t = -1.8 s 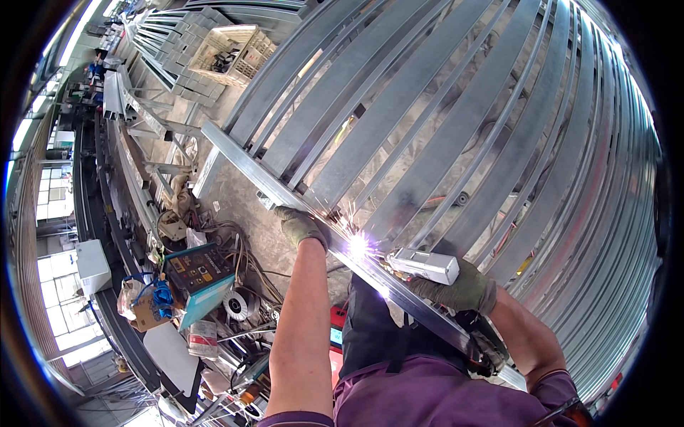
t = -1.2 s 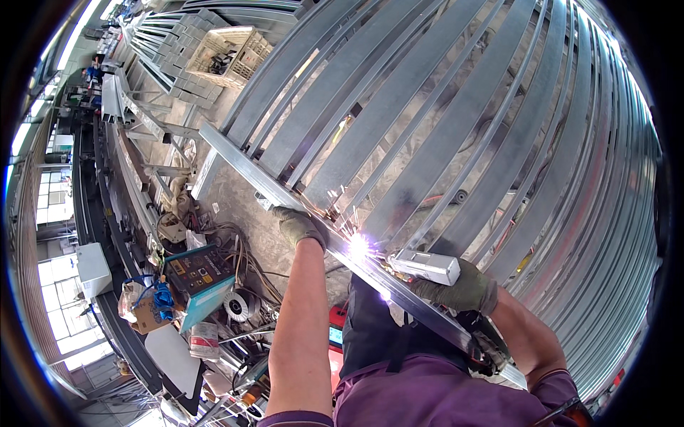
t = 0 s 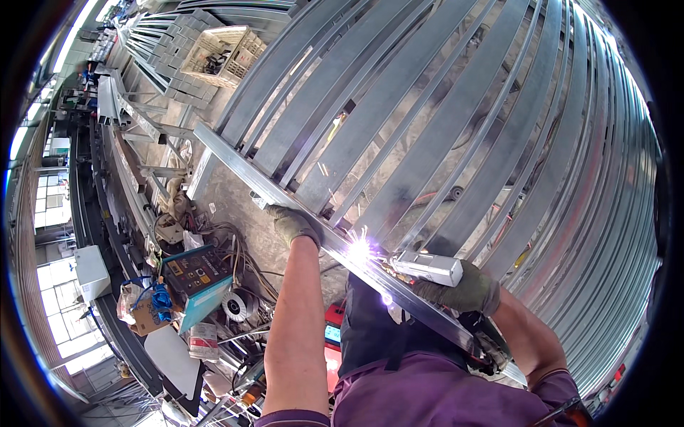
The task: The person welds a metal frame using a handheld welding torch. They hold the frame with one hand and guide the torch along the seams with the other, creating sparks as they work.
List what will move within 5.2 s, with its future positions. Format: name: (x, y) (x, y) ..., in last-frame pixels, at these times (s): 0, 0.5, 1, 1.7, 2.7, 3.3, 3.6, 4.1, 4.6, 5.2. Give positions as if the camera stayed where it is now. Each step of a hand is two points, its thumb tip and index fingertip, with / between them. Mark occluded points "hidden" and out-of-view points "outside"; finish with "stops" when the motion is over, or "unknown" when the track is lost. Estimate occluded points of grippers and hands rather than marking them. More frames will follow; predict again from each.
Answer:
silver handheld welding torch: (426, 267) (434, 269) (431, 270) (434, 272) (448, 285) (445, 287) (445, 287) (449, 290) (450, 291) (456, 296)
left hand: (309, 225)/(291, 208) (313, 218)/(294, 205) (277, 214)/(280, 201) (308, 220)/(289, 209) (302, 222)/(285, 207) (303, 219)/(283, 207) (287, 215)/(276, 201) (295, 208)/(283, 196) (292, 212)/(278, 200) (305, 219)/(287, 204)
right hand: (416, 291)/(409, 271) (423, 292)/(419, 274) (422, 296)/(416, 277) (426, 296)/(422, 277) (440, 310)/(435, 290) (437, 311)/(435, 290) (437, 311)/(433, 290) (441, 313)/(438, 292) (441, 314)/(438, 292) (447, 319)/(444, 298)

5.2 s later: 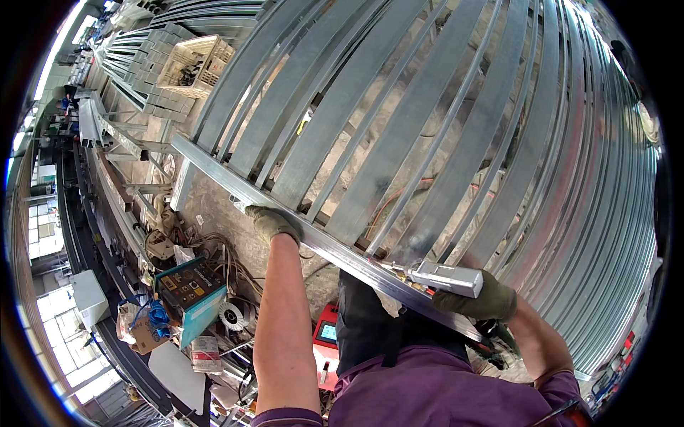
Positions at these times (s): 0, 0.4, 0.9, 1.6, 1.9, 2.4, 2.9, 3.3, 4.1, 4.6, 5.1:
silver handheld welding torch: (446, 279) (455, 280) (450, 281) (448, 282) (449, 283) (452, 285) (452, 286) (454, 288) (456, 290) stops
right hand: (438, 303)/(434, 282) (451, 307)/(445, 286) (446, 308)/(439, 289) (445, 308)/(438, 285) (446, 308)/(439, 286) (448, 310)/(442, 288) (450, 312)/(443, 290) (451, 313)/(444, 290) (454, 315)/(447, 292) stops

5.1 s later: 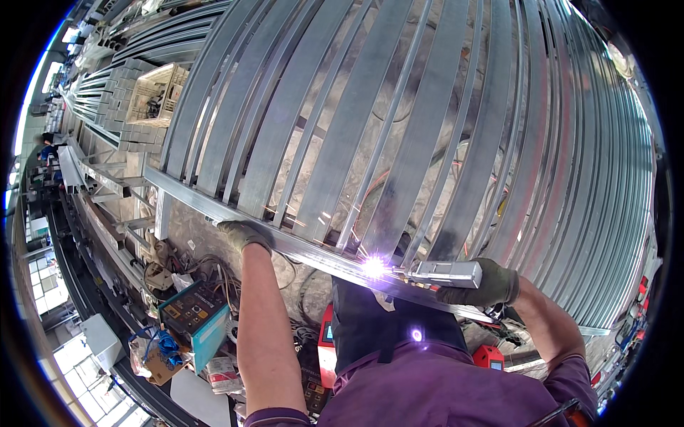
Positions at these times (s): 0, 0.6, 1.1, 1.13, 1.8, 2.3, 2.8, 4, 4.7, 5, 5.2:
silver handheld welding torch: (445, 273) (446, 275) (449, 275) (448, 276) (450, 279) (465, 289) (493, 310) (480, 274) (466, 277) stops
right hand: (445, 301)/(436, 278) (445, 304)/(436, 279) (449, 304)/(439, 278) (449, 305)/(439, 279) (449, 307)/(443, 285) (454, 318)/(455, 298) (469, 332)/(469, 321) (478, 300)/(467, 282) (466, 301)/(455, 286) stops

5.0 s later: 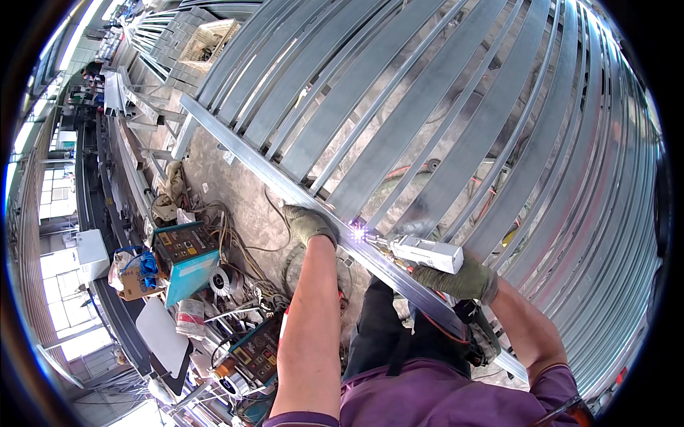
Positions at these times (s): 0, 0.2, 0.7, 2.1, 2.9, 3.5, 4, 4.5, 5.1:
silver handheld welding torch: (425, 253) (425, 254) (427, 254) (447, 261) (442, 265) (443, 266) stops
left hand: (325, 220)/(307, 208) (324, 220)/(307, 208) (325, 220)/(309, 206) (287, 202)/(301, 194) (287, 201)/(303, 201) (330, 220)/(308, 206) (312, 212)/(297, 199) (317, 222)/(300, 205) (321, 220)/(304, 203)
right hand: (417, 277)/(409, 257) (416, 279)/(409, 258) (419, 280)/(413, 261) (437, 285)/(432, 268) (433, 291)/(428, 272) (436, 292)/(431, 272) (433, 291)/(426, 273) (434, 292)/(429, 272) (438, 294)/(434, 275)

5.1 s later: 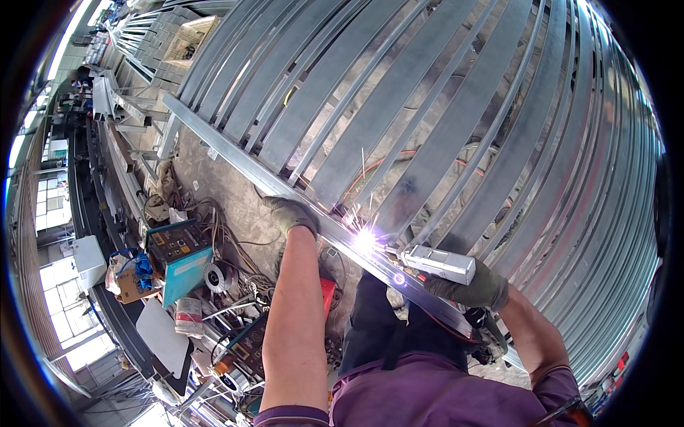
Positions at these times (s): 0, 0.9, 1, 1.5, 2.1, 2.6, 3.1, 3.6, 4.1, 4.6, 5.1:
silver handheld welding torch: (438, 263) (438, 265) (438, 265) (438, 266) (441, 268) (441, 269) (443, 271) (443, 273) (443, 275) (457, 277) (453, 278)
right hand: (430, 289)/(425, 269) (430, 293)/(424, 269) (431, 293)/(425, 269) (432, 293)/(426, 270) (435, 296)/(429, 272) (437, 296)/(431, 273) (437, 297)/(431, 274) (438, 298)/(433, 276) (437, 301)/(436, 282) (452, 302)/(445, 284) (448, 304)/(442, 285)

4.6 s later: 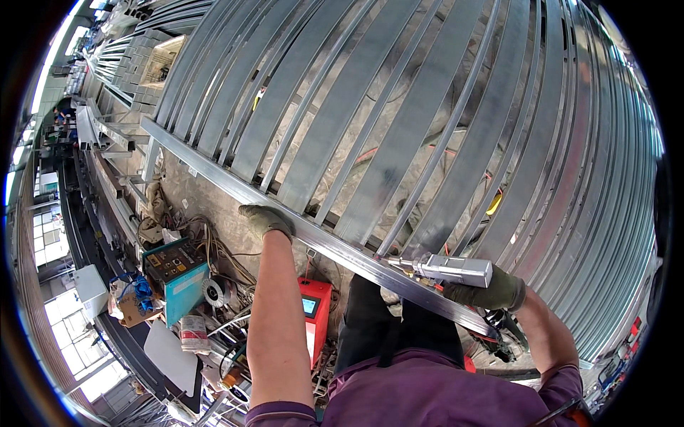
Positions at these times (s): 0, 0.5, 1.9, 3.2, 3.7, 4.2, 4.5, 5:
silver handheld welding torch: (453, 269) (450, 271) (451, 274) (499, 287) (518, 346) (535, 340) (528, 325) (481, 277)
left hand: (281, 220)/(262, 209) (281, 221)/(261, 209) (284, 223)/(263, 210) (281, 210)/(262, 198) (279, 190)/(264, 191) (301, 222)/(308, 218) (307, 232)/(311, 241) (309, 233)/(332, 235)
right hand: (450, 297)/(441, 278) (447, 299)/(439, 279) (448, 303)/(441, 280) (481, 311)/(483, 297) (494, 356)/(494, 348) (510, 359)/(510, 350) (514, 350)/(514, 329) (474, 306)/(463, 284)

